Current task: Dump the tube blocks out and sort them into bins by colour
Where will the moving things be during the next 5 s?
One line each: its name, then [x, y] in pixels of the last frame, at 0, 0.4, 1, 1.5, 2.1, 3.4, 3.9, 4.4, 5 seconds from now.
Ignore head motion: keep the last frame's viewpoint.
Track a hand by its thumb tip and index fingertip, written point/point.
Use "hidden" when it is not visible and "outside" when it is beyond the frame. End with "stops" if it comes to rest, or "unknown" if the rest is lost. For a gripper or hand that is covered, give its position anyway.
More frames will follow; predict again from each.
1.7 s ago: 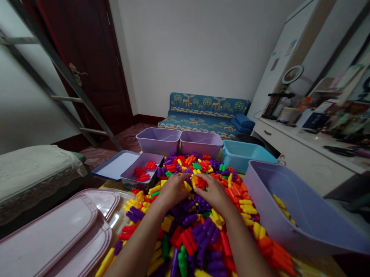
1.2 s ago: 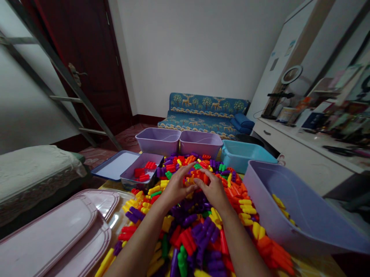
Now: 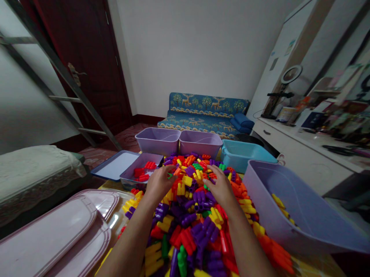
left hand: [177, 176]/[177, 169] [172, 205]/[177, 179] [195, 192]/[199, 173] [192, 184]/[193, 167] [193, 179]/[191, 171] [190, 182]/[187, 162] [188, 203]/[190, 179] [194, 199]/[197, 173] [189, 179]/[192, 165]
right hand: [205, 179]/[206, 165] [212, 209]/[205, 185] [199, 184]/[196, 172] [200, 176]/[200, 164] [188, 185]/[189, 173] [195, 182]/[194, 172] [198, 198]/[200, 179] [197, 191]/[194, 171] [198, 181]/[195, 166]

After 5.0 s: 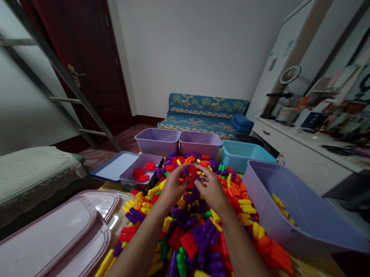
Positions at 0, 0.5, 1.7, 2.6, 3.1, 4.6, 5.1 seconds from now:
left hand: [189, 179]/[192, 166] [196, 177]/[193, 170] [162, 165]/[159, 160] [180, 183]/[177, 175] [186, 189]/[186, 172] [192, 179]/[198, 167] [197, 187]/[197, 171]
right hand: [197, 181]/[194, 167] [195, 179]/[195, 165] [194, 176]/[196, 163] [210, 183]/[211, 178] [204, 192]/[195, 176] [198, 180]/[194, 171] [206, 176]/[205, 169]

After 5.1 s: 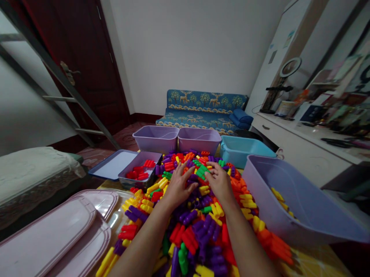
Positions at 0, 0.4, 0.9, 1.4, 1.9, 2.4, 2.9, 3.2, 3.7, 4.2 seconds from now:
green tube block: [202, 172] [202, 172] [214, 166] [239, 143] hidden hidden hidden hidden hidden hidden
green tube block: hidden hidden hidden hidden hidden [202, 168] [199, 168] [198, 174] [196, 173] [193, 178]
left hand: [196, 184]/[196, 167] [189, 169]/[198, 163] [201, 170]/[203, 166] [200, 171]/[203, 166] [200, 171]/[203, 165] [198, 170]/[201, 165] [196, 164]/[194, 171] [196, 166]/[197, 162] [202, 173]/[201, 170] [200, 171]/[199, 171]
right hand: [206, 173]/[205, 165] [205, 174]/[202, 168] [219, 168]/[221, 163] [226, 148]/[237, 141] [221, 156]/[221, 153] [209, 180]/[206, 173] [201, 185]/[204, 172] [207, 175]/[206, 172] [205, 174]/[210, 169] [204, 171]/[206, 168]

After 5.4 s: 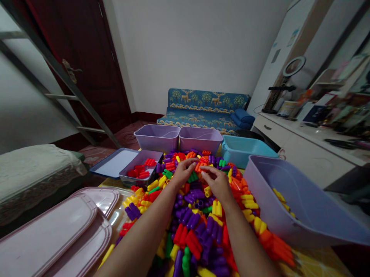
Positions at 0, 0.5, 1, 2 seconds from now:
orange tube block: [199, 167] [202, 166] [202, 168] [191, 162]
left hand: [198, 164]/[200, 163] [200, 166]/[200, 162] [197, 168]/[199, 164] [192, 166]/[192, 158]
right hand: [202, 172]/[199, 168] [205, 171]/[205, 161] [199, 181]/[199, 169] [194, 165]/[192, 159]

